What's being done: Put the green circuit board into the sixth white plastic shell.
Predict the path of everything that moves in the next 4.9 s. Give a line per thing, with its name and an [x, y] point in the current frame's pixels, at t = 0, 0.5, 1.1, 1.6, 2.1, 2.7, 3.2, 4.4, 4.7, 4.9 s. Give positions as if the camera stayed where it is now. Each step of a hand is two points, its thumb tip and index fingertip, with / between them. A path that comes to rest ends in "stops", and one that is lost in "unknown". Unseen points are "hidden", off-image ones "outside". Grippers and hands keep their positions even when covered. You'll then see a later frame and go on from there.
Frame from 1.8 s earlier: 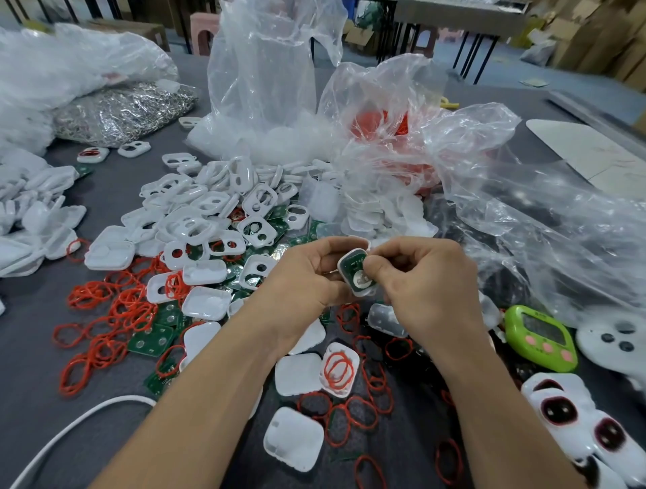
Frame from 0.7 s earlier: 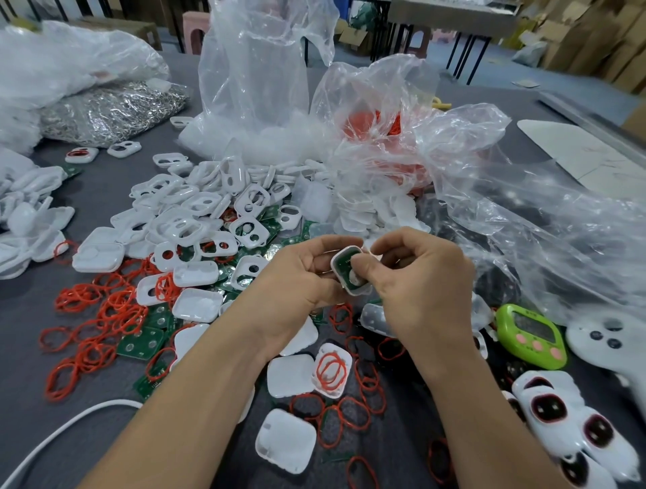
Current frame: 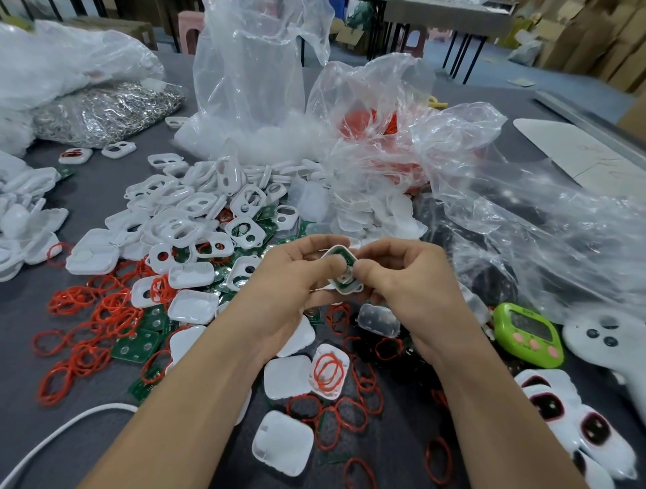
left hand: [343, 267]/[349, 248] [332, 265]/[345, 253] [333, 266]/[343, 252] [337, 267]/[337, 250] [342, 273]/[340, 253] [335, 272]/[333, 253] [339, 263]/[342, 249] [342, 276]/[343, 263] [353, 266]/[343, 243] [354, 266]/[344, 248]

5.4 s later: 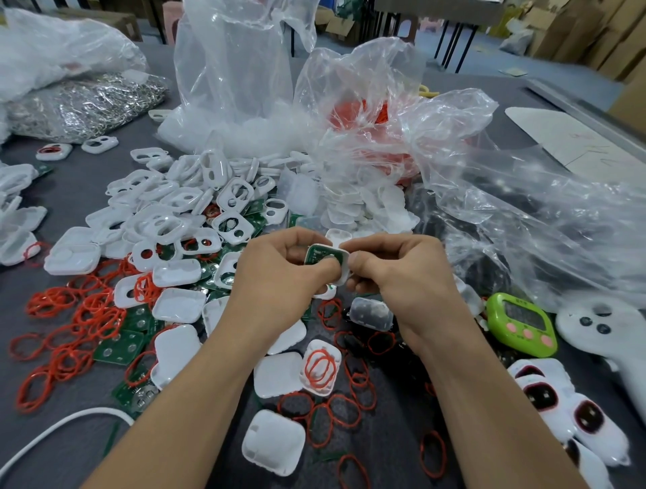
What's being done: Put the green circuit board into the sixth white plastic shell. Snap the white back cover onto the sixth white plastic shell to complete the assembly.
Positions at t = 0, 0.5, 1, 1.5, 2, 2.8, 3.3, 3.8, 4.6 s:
white plastic front shell: [329, 265] [336, 250] [342, 252] [335, 262] [334, 263] [333, 259] [329, 259] [326, 253] [343, 251]
green circuit board: [325, 260] [333, 248] [323, 250] [328, 258] [328, 261] [332, 258] [326, 255] [324, 249] [341, 246]
left hand: [341, 263]/[335, 249] [343, 246]/[328, 216] [317, 237]/[313, 228] [325, 238]/[316, 229] [323, 239]/[315, 236] [323, 237]/[316, 223] [342, 255]/[339, 234] [340, 255]/[334, 234] [334, 264]/[343, 221]
right hand: [347, 260]/[338, 254] [356, 253]/[351, 244] [358, 254]/[351, 245] [350, 255]/[341, 249] [350, 257]/[341, 252] [352, 258]/[342, 249] [352, 257]/[341, 249] [349, 255]/[341, 245] [350, 247]/[347, 253]

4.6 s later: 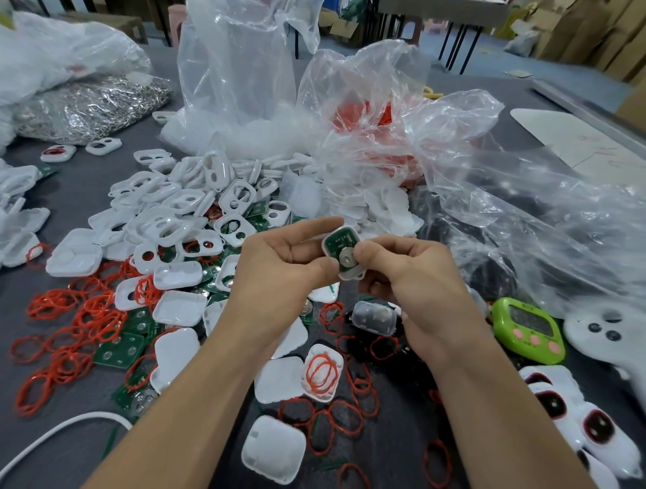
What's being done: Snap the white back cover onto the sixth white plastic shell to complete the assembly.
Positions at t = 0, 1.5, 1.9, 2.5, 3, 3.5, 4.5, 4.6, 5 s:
white plastic front shell: [345, 254] [343, 268] [342, 273] [339, 290] stops
green circuit board: [343, 249] [378, 238] [380, 250] [351, 272] [350, 280] [348, 286] stops
left hand: [337, 267]/[346, 224] [335, 271]/[347, 245] [335, 273]/[347, 247] [338, 275]/[331, 269] [328, 282]/[333, 241] [346, 311]/[316, 209] [347, 303]/[307, 212] [347, 303]/[308, 212] [346, 305]/[312, 214]
right hand: [352, 250]/[349, 257] [389, 242]/[387, 213] [379, 242]/[376, 231] [356, 262]/[354, 263] [355, 269]/[351, 261] [360, 276]/[354, 265] [362, 272]/[360, 282] stops

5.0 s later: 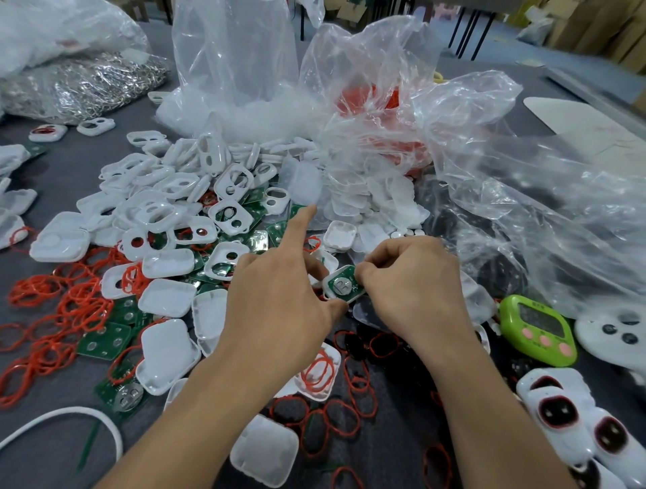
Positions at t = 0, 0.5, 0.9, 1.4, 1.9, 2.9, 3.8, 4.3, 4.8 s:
white plastic front shell: [342, 285] [344, 282] [340, 244] [349, 252] [350, 261] [347, 256] [343, 267] [333, 270] [336, 262]
green circuit board: [345, 283] [346, 282] [343, 243] [349, 249] [349, 255] [347, 254] [342, 261] [333, 268] [337, 257]
left hand: [344, 299]/[311, 201] [347, 292]/[309, 201] [360, 269]/[294, 171] [351, 262]/[352, 231] [353, 262]/[360, 233] [349, 272]/[353, 234] [352, 267]/[356, 235] [328, 240]/[344, 225] [330, 235]/[347, 222]
right hand: [363, 264]/[362, 277] [371, 259]/[360, 255] [357, 252]/[347, 240] [363, 250]/[349, 240] [357, 252]/[353, 243] [358, 242]/[353, 237] [350, 247]/[347, 238] [338, 249]/[336, 250] [329, 269]/[335, 242]

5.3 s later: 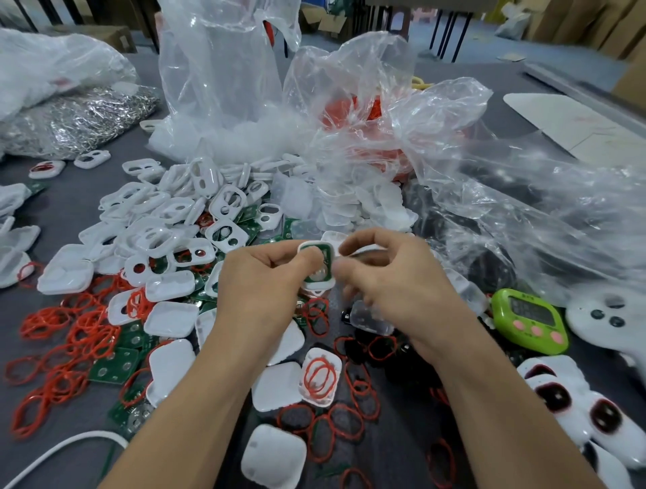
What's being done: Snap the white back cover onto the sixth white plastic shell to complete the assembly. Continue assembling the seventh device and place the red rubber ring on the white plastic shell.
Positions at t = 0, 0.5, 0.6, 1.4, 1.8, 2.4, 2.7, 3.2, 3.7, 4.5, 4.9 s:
white plastic front shell: [317, 267] [301, 259] [300, 259] [316, 266] [317, 270] [331, 275] [331, 270] [331, 264] [334, 263] [343, 263] [342, 265]
green circuit board: [318, 263] [302, 256] [301, 256] [317, 262] [317, 266] hidden hidden hidden hidden hidden hidden
white plastic back cover: [334, 240] [327, 243] [342, 227] [345, 245] [339, 263] [334, 272] [332, 267] [330, 263] [334, 262] [342, 262] [341, 265]
left hand: [318, 247]/[323, 244] [301, 245]/[311, 248] [299, 245]/[309, 244] [314, 248]/[328, 240] [315, 251]/[322, 242] [316, 250]/[343, 244] [326, 256]/[344, 240] [322, 252]/[337, 232] [329, 251]/[346, 225] [328, 266]/[351, 240] [331, 263]/[353, 233]
right hand: [334, 264]/[341, 254] [328, 239]/[330, 242] [355, 222]/[345, 230] [354, 250]/[348, 241] [355, 250]/[343, 244] [340, 250]/[330, 240] [339, 244]/[337, 238] [350, 245]/[338, 247] [353, 241]/[340, 241] [350, 239]/[342, 236] [349, 247]/[340, 248]

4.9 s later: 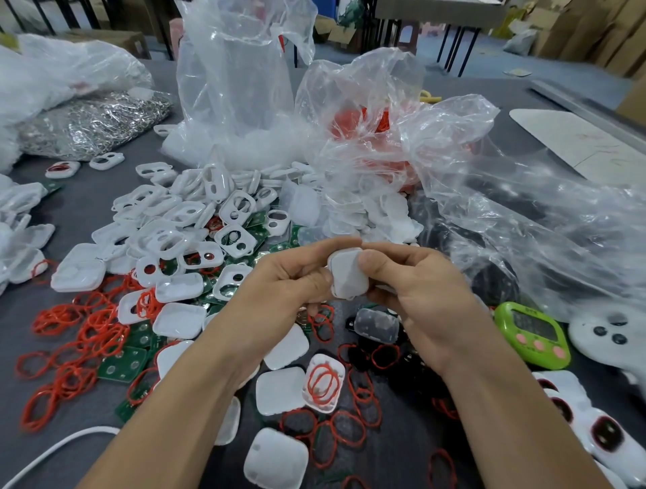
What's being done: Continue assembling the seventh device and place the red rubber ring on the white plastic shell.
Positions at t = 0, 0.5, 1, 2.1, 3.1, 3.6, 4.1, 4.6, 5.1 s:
white plastic front shell: [348, 273] [345, 277] [334, 260] [336, 262] [336, 265] [334, 259] [343, 254] [331, 276] [344, 271]
white plastic back cover: [348, 273] [345, 276] [334, 258] [336, 260] [336, 264] [334, 258] [347, 251] hidden hidden
left hand: [338, 271]/[360, 242] [344, 266]/[360, 241] [336, 257]/[350, 234] [332, 258]/[327, 244] [323, 251]/[319, 237] [326, 262]/[329, 241] [328, 239]/[334, 252] [331, 273]/[338, 238] [334, 263]/[340, 242]
right hand: [355, 255]/[347, 256] [349, 255]/[347, 250] [334, 252]/[334, 238] [331, 265]/[341, 255] [339, 284]/[334, 254] [342, 268]/[338, 248] [342, 262]/[328, 245] [339, 274]/[329, 272] [342, 272]/[334, 274]

